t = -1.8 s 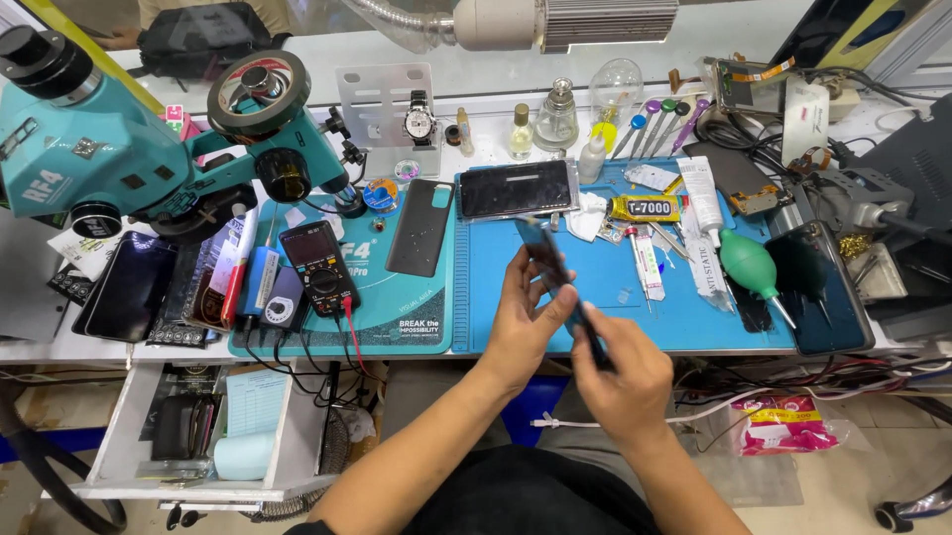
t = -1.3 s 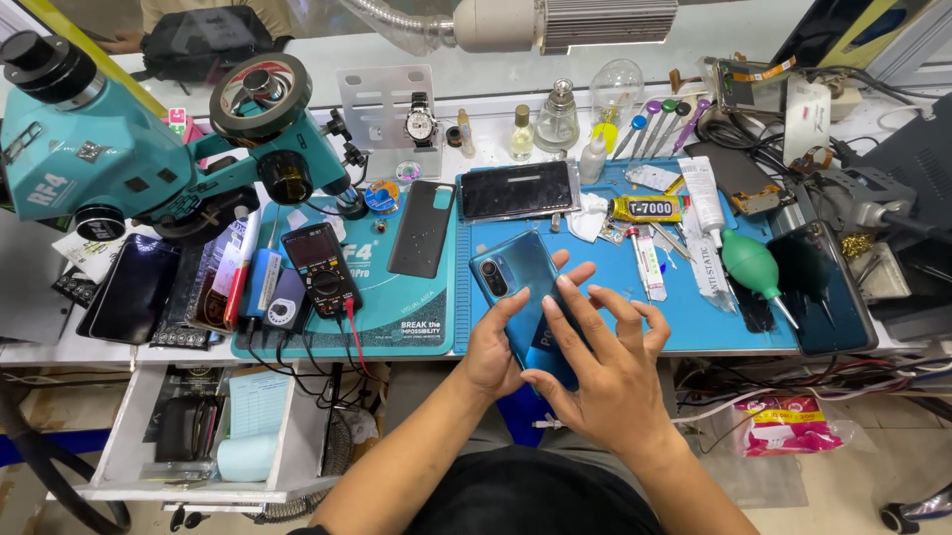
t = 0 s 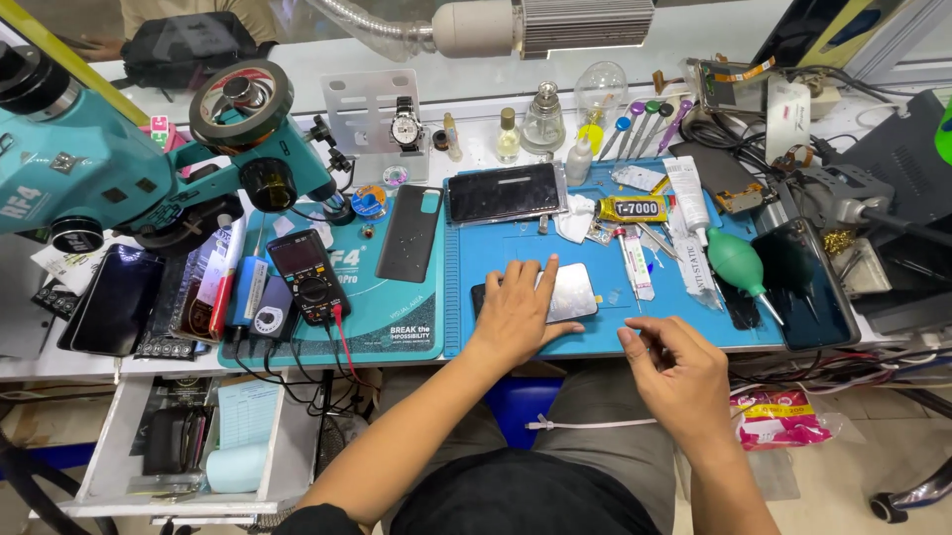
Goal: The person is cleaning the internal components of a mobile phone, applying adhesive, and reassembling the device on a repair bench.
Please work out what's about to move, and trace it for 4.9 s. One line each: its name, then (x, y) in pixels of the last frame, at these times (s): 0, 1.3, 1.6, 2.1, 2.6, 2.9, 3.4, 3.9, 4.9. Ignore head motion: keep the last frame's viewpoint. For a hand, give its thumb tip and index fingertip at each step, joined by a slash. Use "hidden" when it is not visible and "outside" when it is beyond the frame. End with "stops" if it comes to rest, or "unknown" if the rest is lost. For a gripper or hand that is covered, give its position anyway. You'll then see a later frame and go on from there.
blue POCO smartphone: (538, 297) (531, 297) (531, 297) (531, 297) (538, 298) (542, 301) (545, 287) (548, 295) (533, 267)
left hand: (584, 330)/(553, 257) (497, 330)/(503, 261) (492, 327)/(503, 260) (503, 326)/(519, 260) (504, 327)/(535, 255) (507, 334)/(528, 278) (543, 288)/(546, 276) (549, 296)/(551, 281) (532, 274)/(521, 249)
right hand: (623, 335)/(625, 329) (603, 368)/(613, 343) (602, 369)/(613, 342) (603, 371)/(612, 342) (604, 372)/(613, 342) (603, 373)/(612, 343) (577, 351)/(586, 298) (571, 348)/(576, 286) (598, 364)/(597, 326)

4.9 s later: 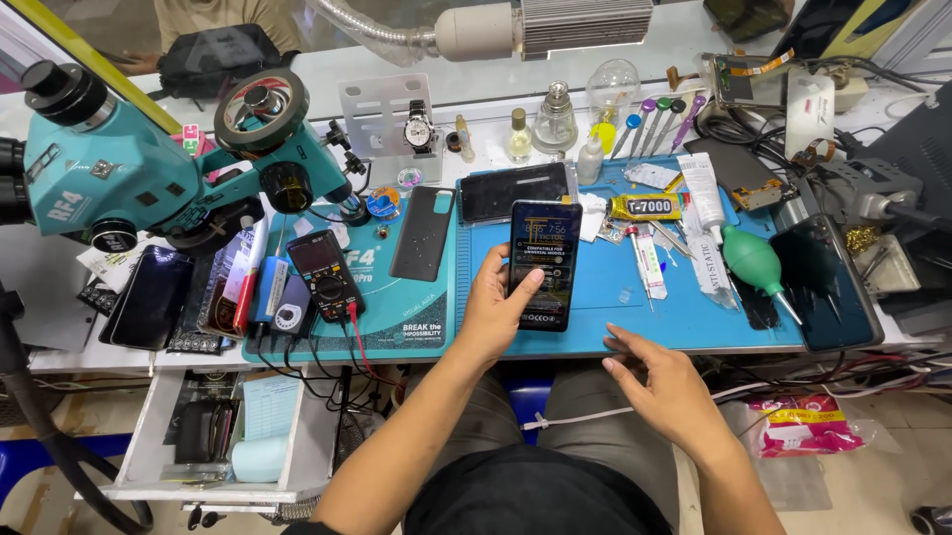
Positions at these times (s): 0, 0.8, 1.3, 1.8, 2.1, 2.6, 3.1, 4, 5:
blue POCO smartphone: (541, 266) (512, 274) (551, 299) (543, 299) stops
left hand: (539, 273)/(530, 248) (503, 262)/(547, 255) (540, 336)/(547, 270) (532, 337)/(543, 266) (514, 334)/(542, 265) (509, 332)/(538, 264) (509, 333)/(544, 262) stops

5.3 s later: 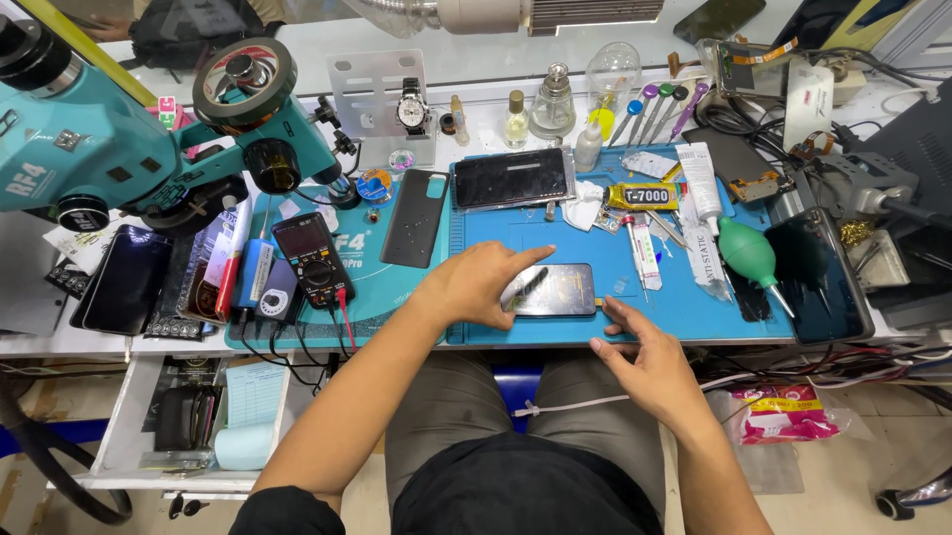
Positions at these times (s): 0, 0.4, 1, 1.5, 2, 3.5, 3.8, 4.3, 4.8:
green rubber air blower: (747, 253) (747, 253) (747, 253) (747, 253) (740, 241) (653, 248) (658, 247) (649, 248) (798, 237)
left hand: (505, 318)/(547, 249) (505, 315)/(547, 246) (507, 323)/(543, 251) (501, 315)/(525, 229) (489, 306)/(484, 228) (491, 310)/(487, 230) (494, 312)/(490, 231) (503, 311)/(501, 226) (518, 321)/(536, 240)
right hand: (596, 345)/(610, 301) (601, 327)/(622, 282) (618, 313)/(624, 278) (629, 307)/(635, 264) (736, 258)/(763, 233) (723, 203)/(631, 241) (729, 207)/(637, 237) (702, 216)/(645, 230) (767, 239)/(847, 202)

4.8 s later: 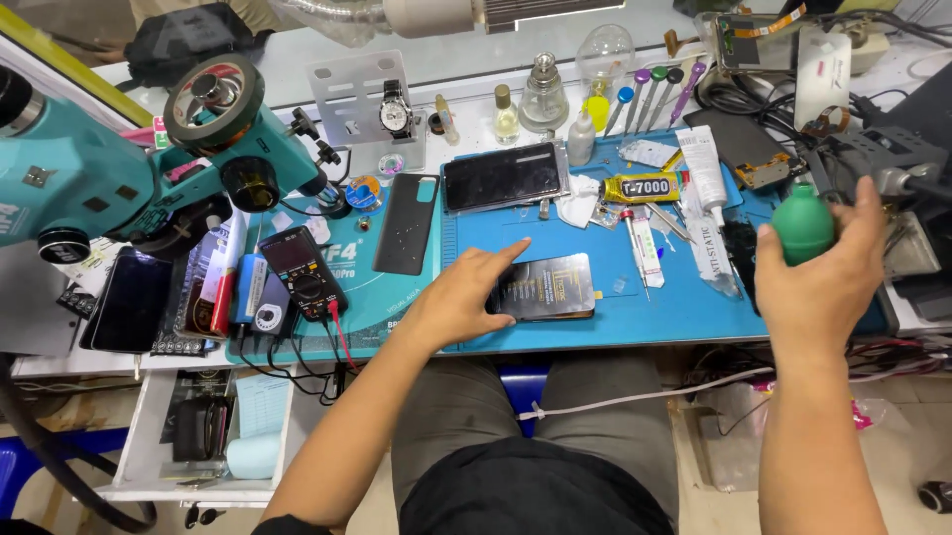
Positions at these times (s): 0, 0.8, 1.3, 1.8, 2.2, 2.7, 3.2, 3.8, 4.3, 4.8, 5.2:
blue POCO smartphone: (538, 288) (532, 297) (522, 298) (521, 296) (520, 297) (510, 296) (504, 290) (507, 295) (504, 308) (498, 253) (488, 260)
green rubber air blower: (803, 226) (764, 244) stops
left hand: (512, 324)/(526, 240) (502, 332)/(521, 261) (482, 331)/(476, 266) (484, 328)/(476, 266) (483, 330)/(474, 268) (483, 328)/(474, 263) (482, 327)/(472, 260) (486, 336)/(472, 256) (499, 295)/(507, 268) (504, 266)/(499, 243) (501, 264)/(500, 245)
right hand: (772, 228)/(859, 185) (556, 321)/(561, 278) (553, 323)/(554, 287) (553, 322)/(554, 284) (552, 325)/(551, 277) (539, 327)/(511, 273) (539, 326)/(510, 267) (539, 328)/(511, 270) (553, 316)/(511, 275) (544, 263)/(539, 247) (509, 282)/(512, 278)

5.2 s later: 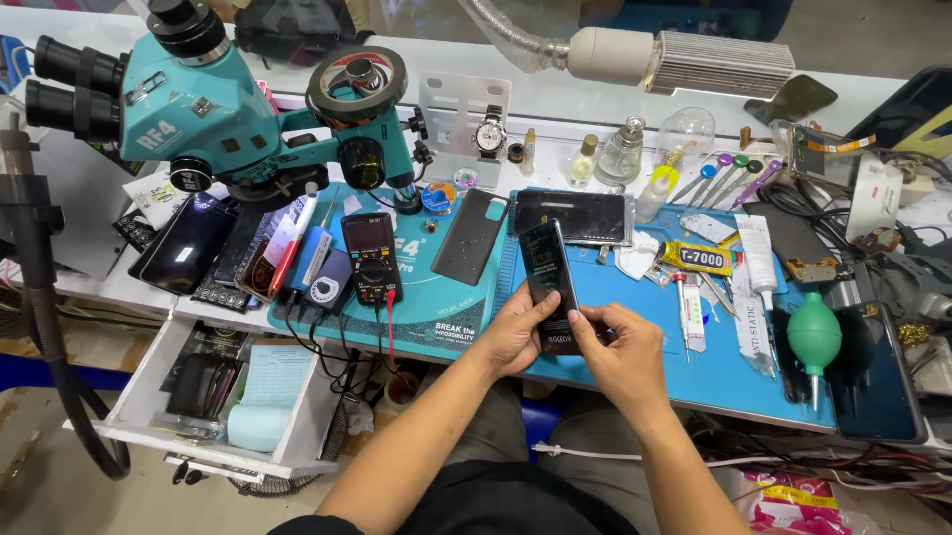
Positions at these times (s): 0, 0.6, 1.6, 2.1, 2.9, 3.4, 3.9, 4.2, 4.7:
blue POCO smartphone: (550, 288) (551, 290) (537, 293) (536, 296) (540, 292) (550, 305) (549, 308) (561, 292) (612, 309)
left hand: (557, 295)/(558, 277) (559, 296)/(560, 280) (542, 298)/(538, 299) (538, 303)/(543, 299) (543, 304)/(551, 299) (546, 307)/(561, 299) (550, 314)/(560, 307) (589, 295)/(569, 289) (595, 288)/(598, 249)
right hand: (573, 312)/(575, 309) (572, 315)/(573, 321) (538, 333)/(549, 347) (535, 338)/(546, 349) (531, 363)/(538, 331) (559, 458)/(558, 404) (528, 327)/(554, 261) (544, 315)/(586, 246) (599, 323)/(591, 282)

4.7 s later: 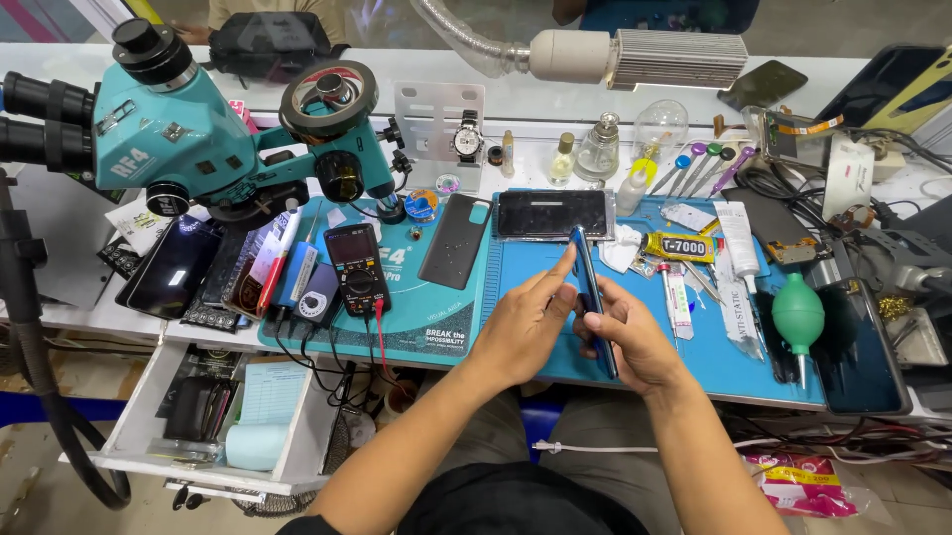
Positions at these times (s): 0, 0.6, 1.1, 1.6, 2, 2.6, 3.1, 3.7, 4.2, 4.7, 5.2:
blue POCO smartphone: (592, 302) (589, 330) (578, 334) (614, 327) (601, 337) (698, 241) (703, 254) stops
left hand: (571, 282)/(574, 244) (558, 258)/(560, 235) (553, 256)/(557, 249) (549, 255)/(558, 250) (548, 261)/(557, 255) (561, 314)/(554, 281) (560, 294)/(560, 261) (544, 243)/(556, 192) (541, 245)/(556, 191) (536, 244)/(558, 193) (542, 247)/(547, 228)
right hand: (581, 316)/(573, 277) (590, 345)/(564, 314) (577, 360)/(548, 316) (669, 339)/(574, 312) (628, 357)/(564, 307) (662, 255)/(739, 224) (633, 288)/(656, 259) (600, 329)/(594, 315) (603, 329)/(598, 318) stops

